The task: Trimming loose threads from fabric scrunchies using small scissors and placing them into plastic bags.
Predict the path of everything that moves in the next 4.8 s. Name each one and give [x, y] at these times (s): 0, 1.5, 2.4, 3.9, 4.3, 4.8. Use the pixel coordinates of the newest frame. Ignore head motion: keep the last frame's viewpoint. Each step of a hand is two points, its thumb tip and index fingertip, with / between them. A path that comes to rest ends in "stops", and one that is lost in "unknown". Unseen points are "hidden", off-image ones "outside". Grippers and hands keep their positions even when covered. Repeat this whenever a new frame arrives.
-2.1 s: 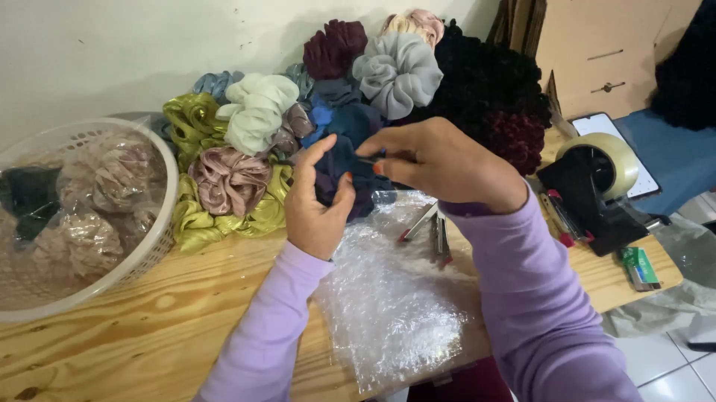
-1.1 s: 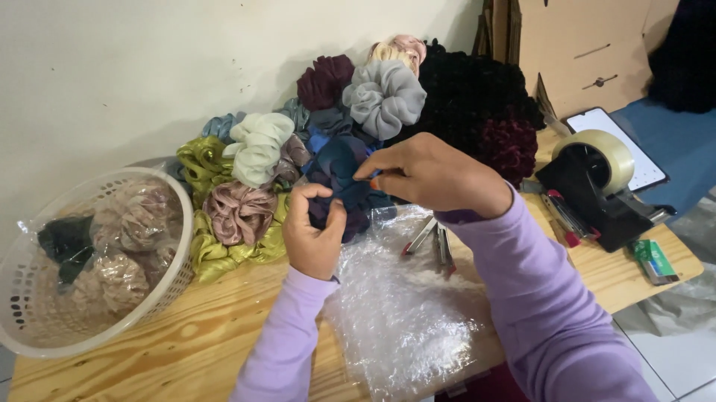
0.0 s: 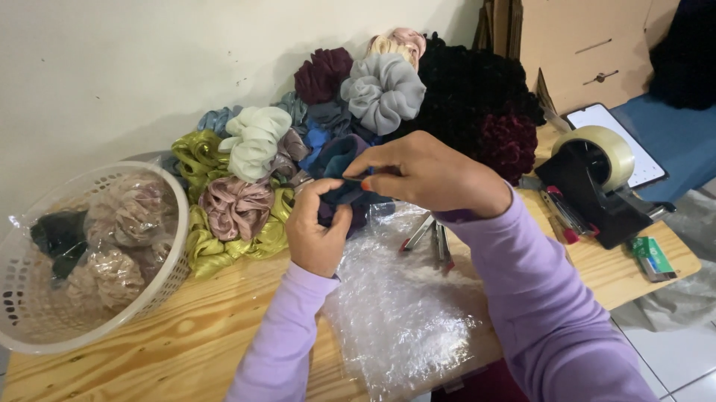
left hand: [342, 199]/[338, 183] [332, 187]/[313, 181] [335, 202]/[328, 187] [337, 197]/[338, 189] [333, 197]/[339, 194] [321, 187]/[303, 166]

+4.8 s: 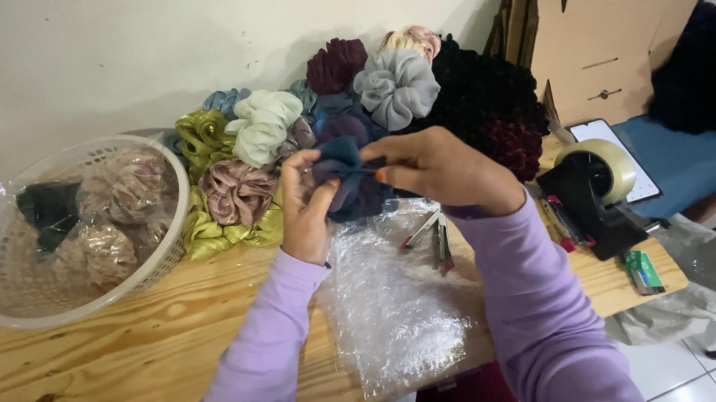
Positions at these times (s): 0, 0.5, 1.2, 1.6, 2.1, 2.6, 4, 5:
dark teal and purple scrunchie: [349, 172] [352, 173] [346, 172] [348, 187] [344, 178] [336, 174] [342, 181] [322, 228]
small black thread snips: [370, 170] [368, 172] [371, 158] [360, 177] [365, 162] [366, 169] hidden [467, 251]
left hand: [333, 176]/[316, 153] [341, 180]/[330, 172] [331, 183]/[322, 179] [331, 173]/[322, 187] [328, 174]/[316, 155] [305, 165]/[302, 157] [314, 166]/[312, 152] [319, 250]/[297, 225]
right hand: [386, 176]/[357, 159] [382, 175]/[352, 169] [384, 165]/[358, 158] [368, 181]/[338, 171] [377, 165]/[353, 156] [379, 170]/[350, 163] [361, 178]/[355, 148] [444, 247]/[443, 227]

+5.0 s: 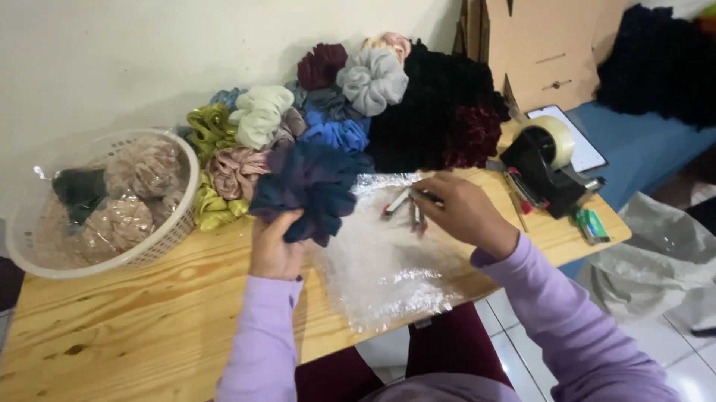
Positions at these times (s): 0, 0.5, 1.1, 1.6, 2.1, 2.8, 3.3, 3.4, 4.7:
dark teal and purple scrunchie: [310, 190] [322, 242] [428, 257] [429, 261] [429, 263] [438, 261] [402, 269] [401, 274] [382, 259]
small black thread snips: [427, 197] [444, 211] [468, 234] stops
clear plastic bag: hidden hidden hidden [373, 261] [370, 262] [296, 233] [337, 266] [328, 266] [341, 285]
left hand: [308, 208]/[289, 188] [324, 258]/[304, 242] [377, 250]/[344, 216] [347, 244]/[341, 226] [344, 243]/[346, 223] [239, 225]/[238, 223] [285, 242]/[279, 236] [289, 247]/[265, 228] [333, 243]/[337, 247]
right hand: [413, 202]/[411, 186] [442, 222]/[445, 207] [426, 269]/[425, 247] [424, 260]/[426, 251] [426, 261]/[428, 252] [427, 264]/[433, 244] [403, 277]/[402, 260] [401, 282]/[402, 266] [385, 265]/[369, 247]

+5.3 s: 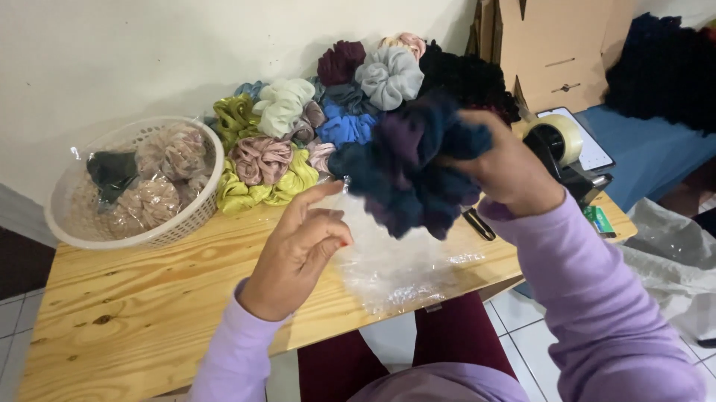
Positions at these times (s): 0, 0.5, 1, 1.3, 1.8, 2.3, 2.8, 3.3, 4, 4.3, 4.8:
dark teal and purple scrunchie: [412, 163] [370, 200] [368, 266] [364, 240] [372, 267] [373, 298] [355, 282] [353, 281] [341, 266] [323, 258] [316, 218]
clear plastic bag: [364, 246] [359, 268] [318, 251] [356, 249] [369, 260] [370, 280] [360, 258] [356, 252] [337, 257] [320, 254] [312, 219]
left hand: [343, 234]/[348, 242] [346, 209]/[354, 208] [394, 231]/[397, 226] [375, 256]/[361, 198] [381, 268]/[363, 244] [384, 263]/[373, 232] [353, 247]/[342, 233] [350, 244]/[341, 234] [313, 238]/[325, 232] [292, 238]/[291, 244] [286, 248]/[284, 210]
right hand: [400, 189]/[396, 159] [361, 231]/[368, 207] [369, 262]/[361, 255] [381, 237]/[340, 220] [373, 244]/[343, 214] [386, 288]/[362, 283] [394, 204]/[377, 200] [362, 163]/[353, 154] [345, 224]/[332, 216] [359, 270]/[322, 232] [345, 225]/[334, 202]

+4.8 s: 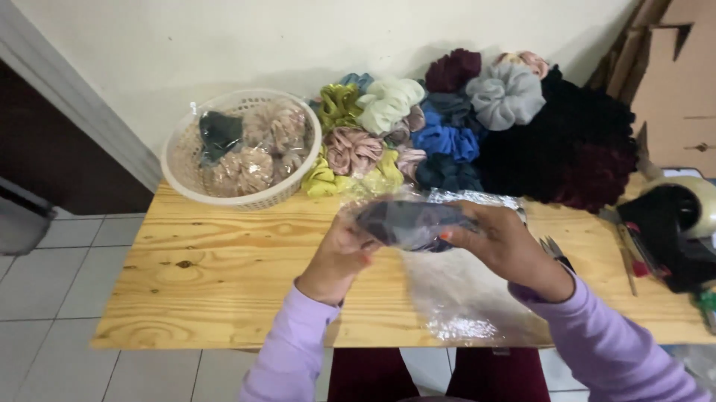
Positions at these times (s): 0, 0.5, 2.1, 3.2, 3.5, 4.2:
dark teal and purple scrunchie: [414, 224] [242, 153] hidden [282, 128] stops
small black thread snips: [557, 254] hidden [556, 253] [551, 132] [549, 92] [498, 120]
clear plastic bag: [409, 224] [240, 153] hidden [284, 124] stops
light grey scrunchie: [505, 95] [505, 95] [505, 95] [503, 89] [503, 102] [484, 169]
left hand: [379, 247]/[381, 207] [229, 136]/[206, 134] [335, 129]/[320, 114] [443, 182]/[442, 179] [449, 165]/[442, 149] [482, 184]/[482, 143]
right hand: [439, 239]/[432, 212] [450, 214]/[441, 180] [548, 258]/[557, 238] [510, 125]/[526, 90] [533, 105]/[532, 104] [490, 141]/[484, 132]

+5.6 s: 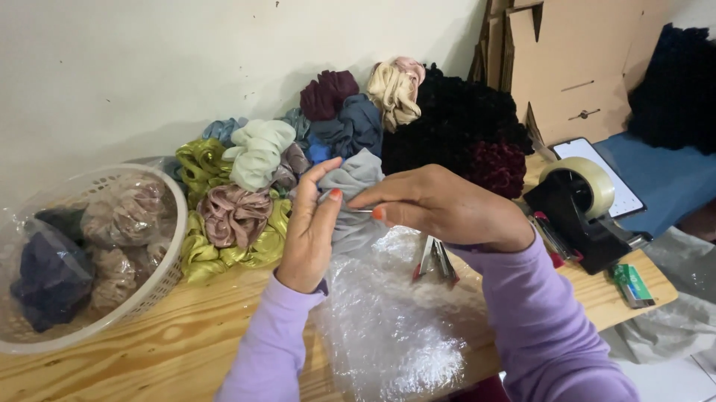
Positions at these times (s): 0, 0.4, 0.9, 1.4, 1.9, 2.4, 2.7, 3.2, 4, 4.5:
small black thread snips: [365, 211] [371, 210] [371, 210] [373, 205] [370, 204] [371, 210] [375, 211] [375, 207] [386, 191] [380, 198]
light grey scrunchie: [355, 199] [355, 194] [360, 195] [354, 194] [365, 196] [365, 198] [359, 194] [365, 197] [363, 201] [371, 209]
left hand: [332, 191]/[339, 162] [347, 211]/[343, 161] [359, 223]/[356, 164] [345, 199]/[342, 163] [352, 223]/[363, 171] [352, 220]/[361, 170] [347, 217]/[352, 167] [352, 220]/[357, 174] [350, 219]/[345, 183] [357, 212]/[349, 216]
right hand: [376, 213]/[346, 204] [381, 212]/[352, 204] [379, 212]/[354, 205] [387, 208]/[356, 198] [381, 208]/[357, 197] [377, 211]/[357, 204] [381, 212]/[359, 207] [382, 207]/[359, 201] [397, 190]/[372, 194] [398, 192]/[369, 192]

